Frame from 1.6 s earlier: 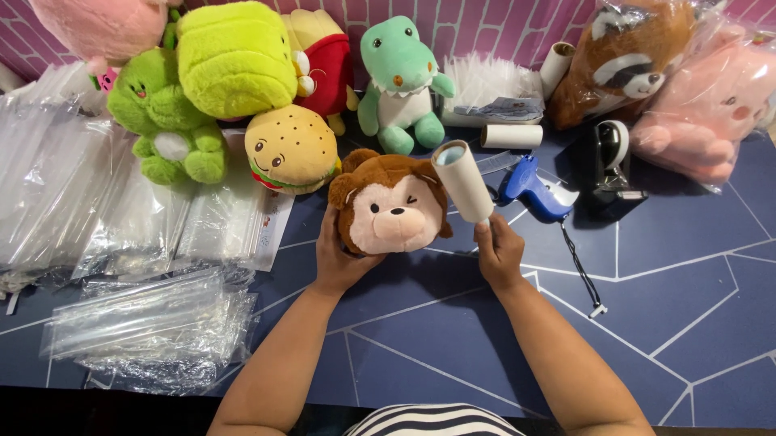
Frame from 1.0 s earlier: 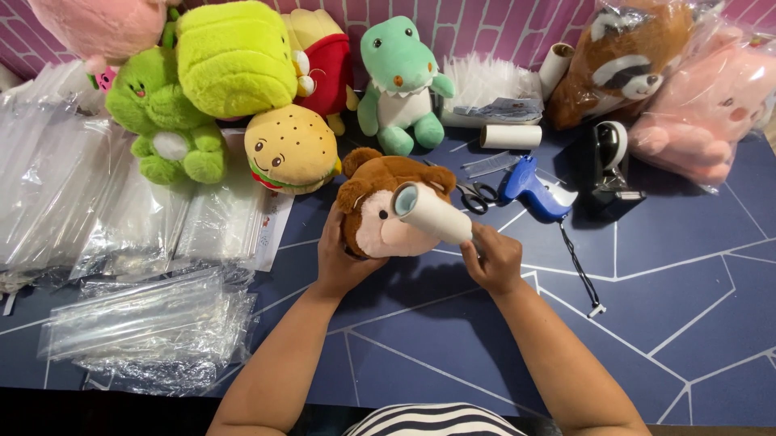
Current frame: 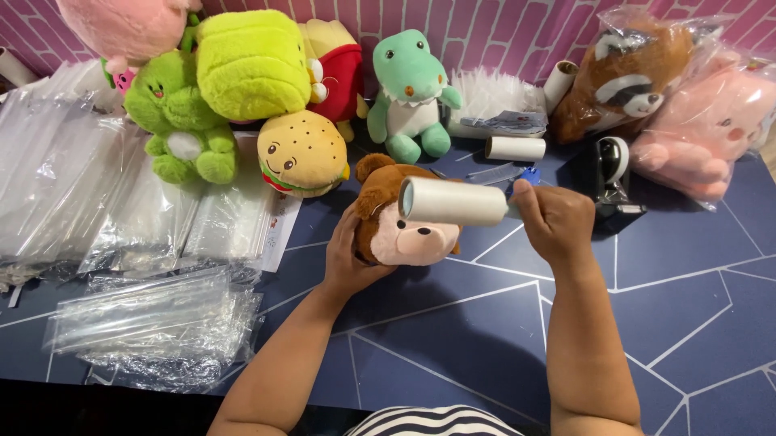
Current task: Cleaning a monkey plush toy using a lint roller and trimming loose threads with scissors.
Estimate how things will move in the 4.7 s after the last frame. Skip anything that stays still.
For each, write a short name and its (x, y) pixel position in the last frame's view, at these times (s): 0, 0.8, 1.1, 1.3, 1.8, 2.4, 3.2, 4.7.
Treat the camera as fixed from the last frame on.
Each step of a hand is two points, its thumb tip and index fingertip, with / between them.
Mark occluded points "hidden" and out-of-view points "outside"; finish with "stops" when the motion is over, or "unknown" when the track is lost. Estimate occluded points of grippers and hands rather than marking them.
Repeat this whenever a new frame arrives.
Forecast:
brown monkey plush toy: (405, 218) (418, 231) (427, 239) (430, 242) (428, 242) (417, 226) (410, 219) (422, 221)
white lint roller with light blue handle: (456, 202) (444, 212) (434, 204) (441, 202) (435, 198) (461, 174) (459, 167) (425, 237)
left hand: (401, 259)/(360, 208) (407, 272)/(371, 215) (415, 281)/(386, 224) (414, 282)/(387, 226) (414, 282)/(385, 226) (405, 267)/(365, 210) (400, 258)/(355, 204) (409, 274)/(378, 219)
right hand: (519, 179)/(536, 227) (512, 188)/(527, 229) (511, 189)/(521, 229) (521, 191)/(528, 233) (513, 190)/(518, 229) (536, 179)/(538, 225) (523, 178)/(522, 218) (497, 208)/(516, 245)

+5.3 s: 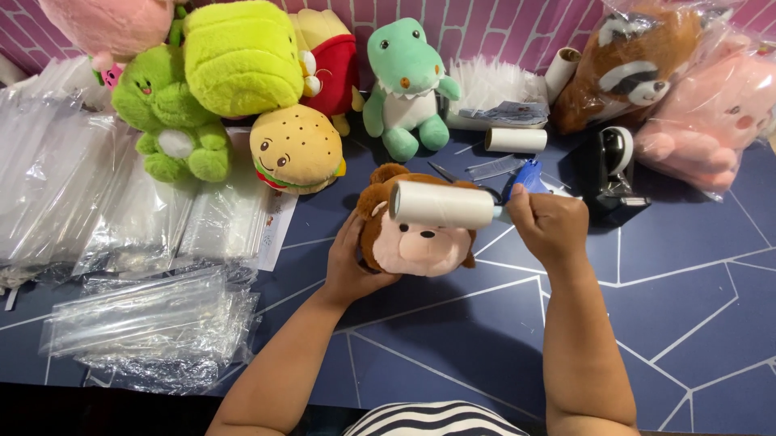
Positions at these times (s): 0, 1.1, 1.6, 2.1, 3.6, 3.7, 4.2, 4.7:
brown monkey plush toy: (415, 228) (420, 229) (418, 227) (421, 231) (414, 223) (415, 223) (425, 233) (433, 245)
white lint roller with light blue handle: (444, 205) (452, 178) (450, 185) (435, 213) (439, 188) (441, 178) (451, 179) (453, 208)
left hand: (402, 268)/(365, 213) (404, 273)/(369, 216) (405, 270)/(366, 213) (406, 273)/(372, 216) (408, 264)/(365, 206) (407, 265)/(364, 208) (410, 285)/(382, 225) (408, 297)/(391, 234)
right hand: (520, 188)/(534, 230) (525, 176)/(530, 220) (518, 178)/(523, 221) (510, 189)/(530, 228) (511, 181)/(521, 225) (513, 177)/(515, 219) (511, 185)/(516, 211) (516, 186)/(536, 222)

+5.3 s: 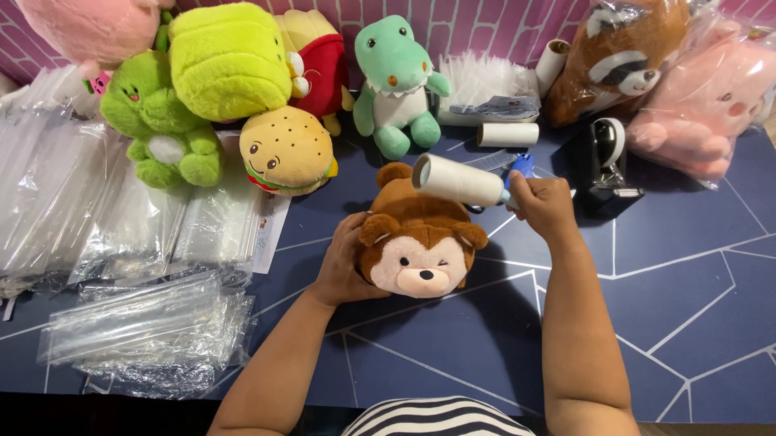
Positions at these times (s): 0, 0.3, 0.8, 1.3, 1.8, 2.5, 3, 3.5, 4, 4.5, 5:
brown monkey plush toy: (420, 235) (413, 231) (375, 204) (363, 196) (363, 195) (387, 214) (394, 229) (394, 254) (375, 232) (380, 237) (364, 226)
white lint roller with light blue handle: (461, 182) (442, 177) (432, 152) (426, 154) (428, 158) (432, 154) (429, 150) (404, 189) (403, 199) (416, 173) (427, 153)
left hand: (400, 289)/(374, 227) (400, 283)/(367, 219) (386, 246)/(325, 194) (378, 238)/(313, 190) (379, 239)/(315, 189) (335, 284)/(355, 242) (342, 226)/(365, 233) (346, 210)/(376, 231) (343, 207)/(372, 225) (316, 228)/(340, 241) (311, 238)/(335, 249)
right hand: (511, 175)/(510, 208) (491, 182)/(493, 214) (488, 174)/(478, 213) (473, 184)/(468, 218) (467, 184)/(457, 219) (465, 183)/(452, 216) (461, 181)/(445, 223) (456, 192)/(455, 232) (459, 194)/(474, 221) (472, 184)/(487, 220) (478, 171)/(472, 217)

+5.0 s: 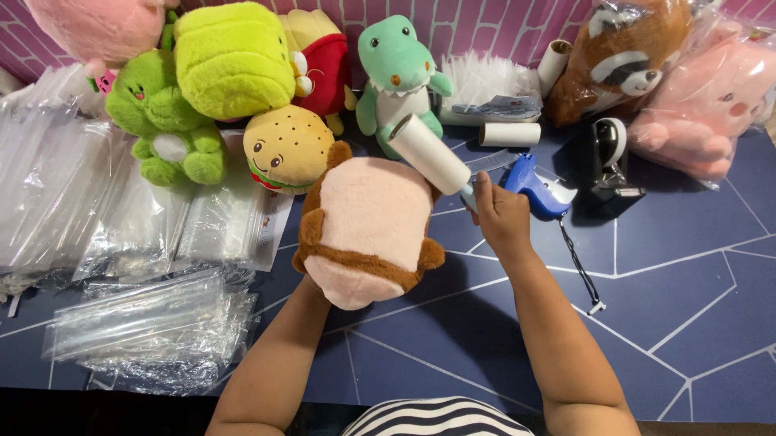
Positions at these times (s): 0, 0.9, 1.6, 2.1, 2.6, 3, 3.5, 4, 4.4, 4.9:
brown monkey plush toy: (366, 228) (351, 214) (337, 215) (339, 220) (339, 227) (338, 234) (344, 236) (355, 238) (354, 240) (370, 244)
white lint roller with light blue handle: (430, 155) (413, 171) (402, 202) (410, 185) (437, 165) (419, 183) (504, 121) (481, 123) (479, 124) (486, 121)
left hand: (313, 239)/(337, 250) (306, 247)/(331, 254) (307, 252)/(331, 256) (310, 253)/(332, 255) (309, 254)/(331, 254) (308, 255)/(330, 254) (309, 256)/(330, 253) (312, 257)/(332, 252) (330, 226)/(349, 221) (336, 216)/(354, 210)
right hand: (481, 174)/(474, 219) (459, 188)/(453, 229) (446, 204)/(437, 242) (457, 197)/(443, 237) (479, 193)/(447, 227) (469, 201)/(449, 231) (477, 193)/(462, 205) (428, 225)/(453, 213) (434, 220)/(453, 214) (438, 217)/(459, 213)

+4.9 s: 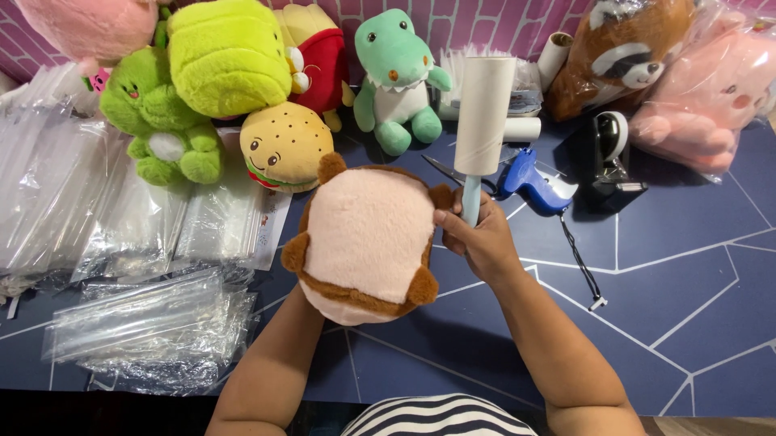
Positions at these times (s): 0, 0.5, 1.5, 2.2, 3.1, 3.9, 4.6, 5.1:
brown monkey plush toy: (367, 242) (401, 235) (394, 229) (381, 210) (387, 216) (359, 208) stops
white lint roller with light blue handle: (483, 117) (499, 112) (478, 122) (450, 198) (425, 257) stops
black-handled scissors: (457, 179) (457, 179) (457, 179) (457, 179) (482, 203) (441, 239) (419, 227) (423, 229)
left hand: (333, 214)/(352, 208) (381, 250)/(352, 191) (376, 248)/(337, 194) (374, 244)/(315, 193) (379, 251)/(321, 198) (352, 239)/(290, 213) (354, 246)/(311, 212) (354, 246)/(306, 211)
right hand: (436, 214)/(457, 210) (450, 197)/(465, 195) (443, 226)/(462, 200) (462, 235)/(475, 221) (495, 225)/(496, 204) (449, 262)/(458, 221) (432, 262)/(437, 230) (439, 259)/(443, 228)

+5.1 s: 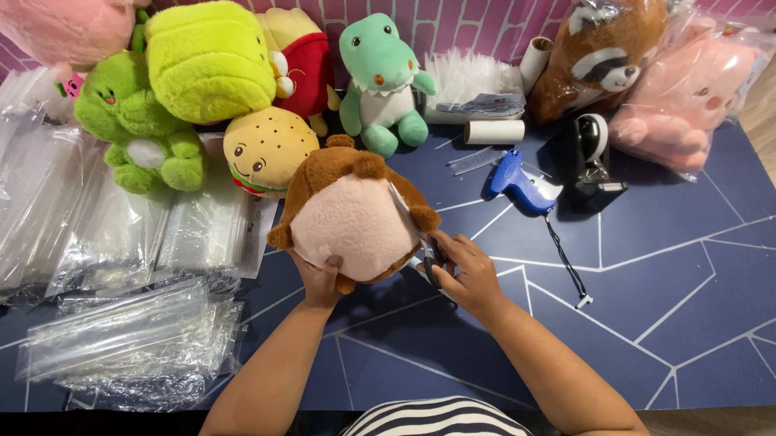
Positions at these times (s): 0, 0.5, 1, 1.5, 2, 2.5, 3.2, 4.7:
left hand: (344, 251)/(294, 216) (349, 253)/(289, 224) (347, 255)/(290, 223) (344, 250)/(289, 221) (339, 249)/(296, 215) (348, 252)/(290, 220) (341, 243)/(311, 208) (340, 248)/(291, 214)

